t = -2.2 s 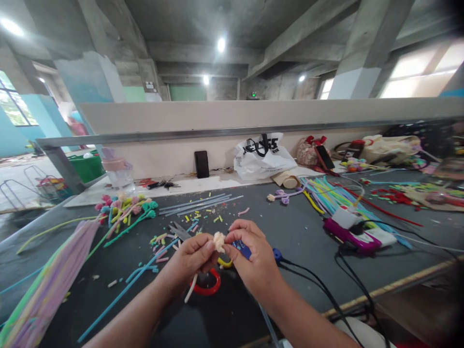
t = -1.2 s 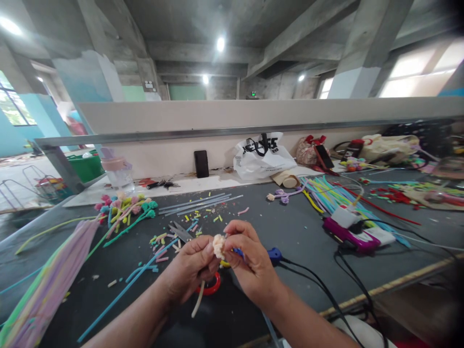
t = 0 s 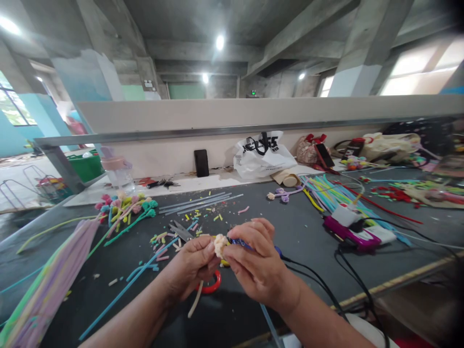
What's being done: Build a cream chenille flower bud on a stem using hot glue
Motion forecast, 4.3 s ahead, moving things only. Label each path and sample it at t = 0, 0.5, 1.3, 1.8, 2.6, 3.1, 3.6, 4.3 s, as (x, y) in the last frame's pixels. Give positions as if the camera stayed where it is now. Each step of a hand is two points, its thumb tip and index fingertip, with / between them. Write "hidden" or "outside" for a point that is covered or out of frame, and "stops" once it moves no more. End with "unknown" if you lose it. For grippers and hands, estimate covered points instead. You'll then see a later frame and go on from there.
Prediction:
left hand: (217, 244)/(211, 261) (221, 254)/(217, 270) (214, 252)/(215, 266) (215, 247)/(215, 261) (218, 241)/(216, 253) (220, 247)/(218, 254) (218, 241)/(215, 252) (219, 246)/(217, 254)
right hand: (233, 255)/(223, 255) (236, 255)/(226, 266) (234, 249)/(227, 249) (229, 247)/(224, 248) (227, 242)/(226, 245) (233, 249)/(221, 255) (235, 242)/(230, 245) (228, 250)/(226, 252)

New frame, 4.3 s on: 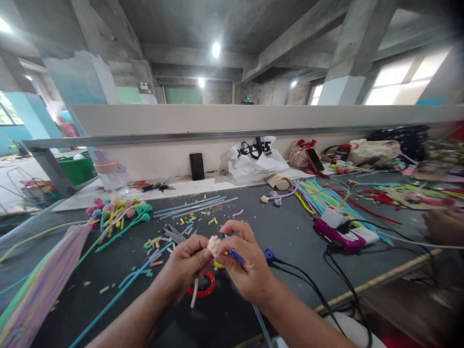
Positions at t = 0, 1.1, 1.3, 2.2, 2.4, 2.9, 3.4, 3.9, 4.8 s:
cream chenille flower bud on a stem: (214, 246) (214, 256) (215, 256) (211, 254) (211, 253) (215, 240) (241, 236) (229, 238) (223, 237)
left hand: (213, 249)/(211, 257) (211, 257)/(208, 268) (212, 257)/(209, 267) (207, 257)/(209, 265) (208, 256)/(209, 263) (213, 245)/(215, 250) (223, 230)/(221, 232) (223, 245)/(219, 240) (216, 242)/(215, 247)
right hand: (221, 253)/(219, 255) (220, 251)/(223, 255) (222, 248)/(223, 254) (227, 253)/(222, 259) (225, 253)/(220, 257) (217, 258)/(217, 226) (240, 241)/(237, 222) (231, 241)/(229, 235) (226, 244)/(226, 259)

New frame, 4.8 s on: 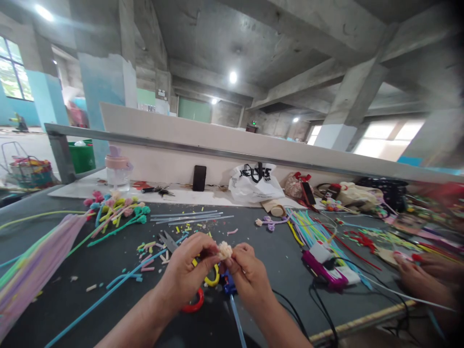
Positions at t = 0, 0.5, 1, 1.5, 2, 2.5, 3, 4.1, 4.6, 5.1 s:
left hand: (218, 256)/(217, 260) (212, 258)/(217, 264) (212, 258)/(215, 262) (206, 252)/(211, 251) (214, 267)/(223, 269) (217, 267)/(220, 264) (219, 266)/(219, 271) (214, 265)/(220, 266) (215, 260)/(219, 262) (214, 258)/(219, 258)

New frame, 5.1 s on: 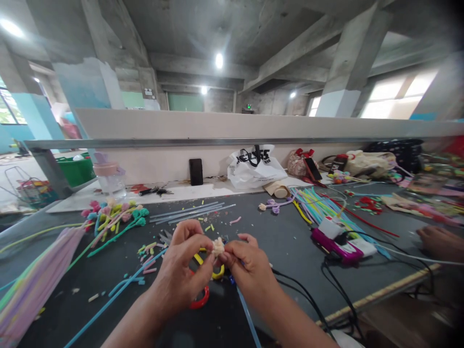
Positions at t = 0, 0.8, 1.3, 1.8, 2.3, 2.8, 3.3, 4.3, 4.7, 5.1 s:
left hand: (208, 253)/(213, 253) (210, 251)/(213, 253) (213, 248)/(218, 252) (211, 253)/(215, 258) (211, 250)/(213, 255) (209, 253)/(213, 254) (208, 252)/(210, 254) (212, 254)/(212, 260) (214, 256)/(211, 262) (217, 263)/(224, 236)
right hand: (221, 253)/(219, 268) (221, 251)/(220, 267) (223, 247)/(219, 271) (220, 253)/(218, 276) (220, 251)/(218, 268) (223, 251)/(221, 268) (223, 251)/(219, 263) (226, 253)/(224, 264) (225, 255)/(222, 266) (231, 249)/(220, 269)

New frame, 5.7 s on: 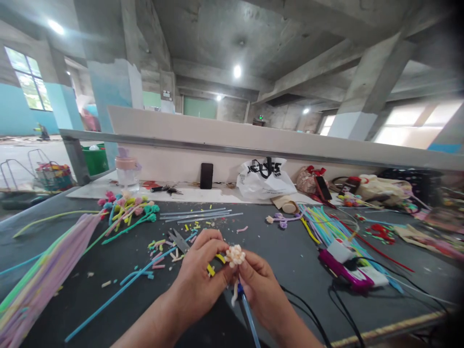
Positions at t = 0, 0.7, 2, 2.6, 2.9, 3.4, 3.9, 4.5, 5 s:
left hand: (233, 262)/(233, 261) (224, 259)/(231, 260) (229, 263)/(226, 265) (226, 272)/(238, 272) (226, 274)/(239, 276) (226, 272)/(236, 273) (223, 267)/(236, 273) (221, 266)/(233, 264) (226, 267)/(236, 264)

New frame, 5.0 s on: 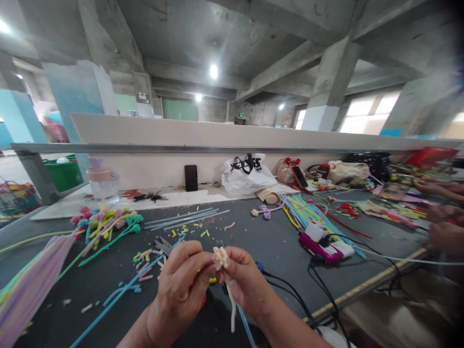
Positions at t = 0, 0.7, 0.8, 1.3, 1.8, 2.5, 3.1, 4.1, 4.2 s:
cream chenille flower bud on a stem: (220, 258) (224, 262) (225, 262) (224, 269) (225, 264) (225, 261) stops
left hand: (208, 264)/(217, 259) (213, 263)/(218, 264) (213, 264)/(218, 265) (214, 267)/(213, 279) (217, 266)/(217, 276) (214, 262)/(219, 261) (213, 259)/(218, 263) (212, 261)/(213, 273) (213, 259)/(212, 269)
right hand: (225, 261)/(222, 270) (227, 264)/(223, 268) (228, 265)/(224, 268) (229, 268)/(226, 273) (231, 266)/(230, 267) (226, 261)/(220, 264) (222, 266)/(221, 283) (227, 259)/(222, 262) (226, 258)/(221, 262)

